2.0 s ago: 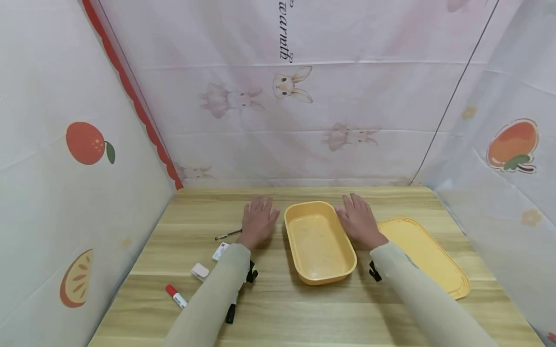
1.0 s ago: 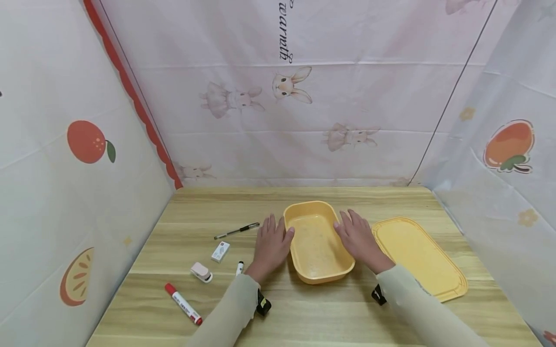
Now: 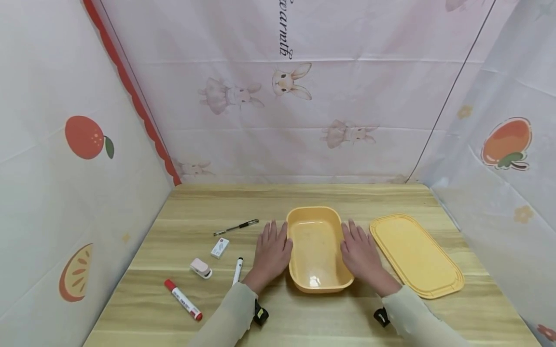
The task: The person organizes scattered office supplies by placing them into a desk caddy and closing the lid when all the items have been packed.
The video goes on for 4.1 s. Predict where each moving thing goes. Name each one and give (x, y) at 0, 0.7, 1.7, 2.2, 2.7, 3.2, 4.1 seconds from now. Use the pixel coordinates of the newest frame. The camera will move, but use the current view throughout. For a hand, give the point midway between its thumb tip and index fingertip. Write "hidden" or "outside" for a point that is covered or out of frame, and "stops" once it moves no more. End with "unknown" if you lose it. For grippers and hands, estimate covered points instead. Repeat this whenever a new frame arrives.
yellow plastic box: (318, 249) (316, 261) (313, 269) stops
right hand: (339, 231) (338, 243) (334, 252) (333, 252) unknown

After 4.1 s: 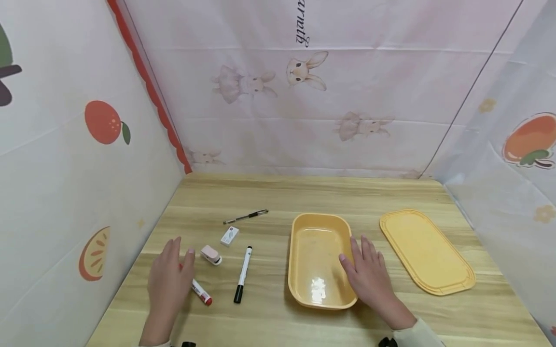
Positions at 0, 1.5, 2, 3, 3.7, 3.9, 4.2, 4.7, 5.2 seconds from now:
red-capped marker: (195, 286) (194, 284) (194, 281) (195, 270) (251, 241) (266, 236) (287, 233) (315, 240) (331, 250)
left hand: (183, 242) (193, 281) (191, 283) (194, 275) (250, 246) (266, 241) (286, 236) (315, 246) (330, 256)

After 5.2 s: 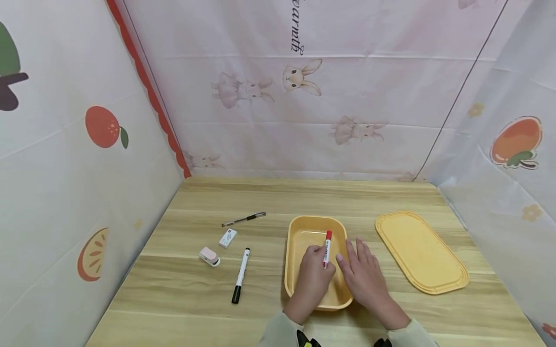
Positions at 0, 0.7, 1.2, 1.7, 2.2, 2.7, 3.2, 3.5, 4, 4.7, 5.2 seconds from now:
red-capped marker: (327, 250) (334, 258) stops
left hand: (326, 256) (330, 267) (326, 253) (314, 241) (288, 224) (254, 220) (234, 219) (228, 219) (229, 219) (234, 219) (238, 221)

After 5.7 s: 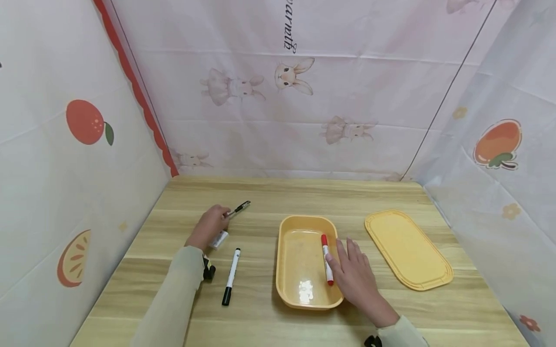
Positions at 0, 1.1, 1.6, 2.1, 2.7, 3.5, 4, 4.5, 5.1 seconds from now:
thin black pen: (231, 214) (229, 214) (231, 215) (241, 208) (266, 204) (298, 223) (313, 243) (317, 253) (319, 256)
left hand: (227, 215) (225, 216) (226, 216) (238, 209) (263, 207) (296, 225) (311, 243) (314, 252) (315, 254)

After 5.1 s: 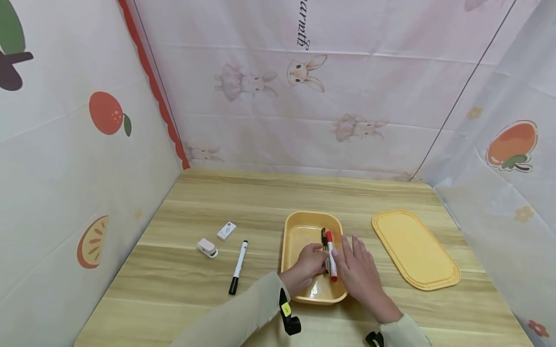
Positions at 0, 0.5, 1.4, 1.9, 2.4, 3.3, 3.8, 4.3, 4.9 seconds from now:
black-capped white marker: (239, 267) (239, 267) (239, 267) (239, 267) (239, 267) (239, 267) (242, 262) (250, 251) (263, 244)
left hand: (322, 249) (323, 247) (298, 221) (277, 223) (251, 242) (236, 260) (240, 259) (249, 245) (261, 238)

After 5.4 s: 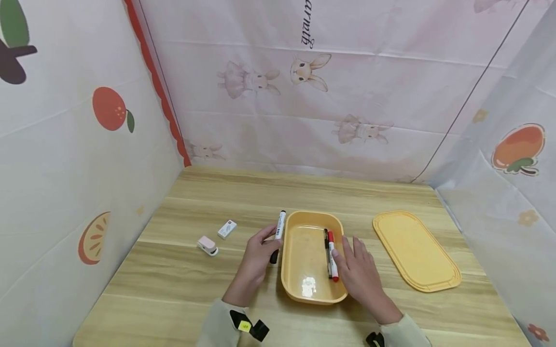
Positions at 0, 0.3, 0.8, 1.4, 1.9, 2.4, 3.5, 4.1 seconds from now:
black-capped white marker: (278, 237) (289, 235) (308, 235) (316, 241) (321, 246) (325, 250) stops
left hand: (277, 232) (289, 230) (307, 229) (314, 235) (320, 240) (321, 243) (322, 232) (315, 221)

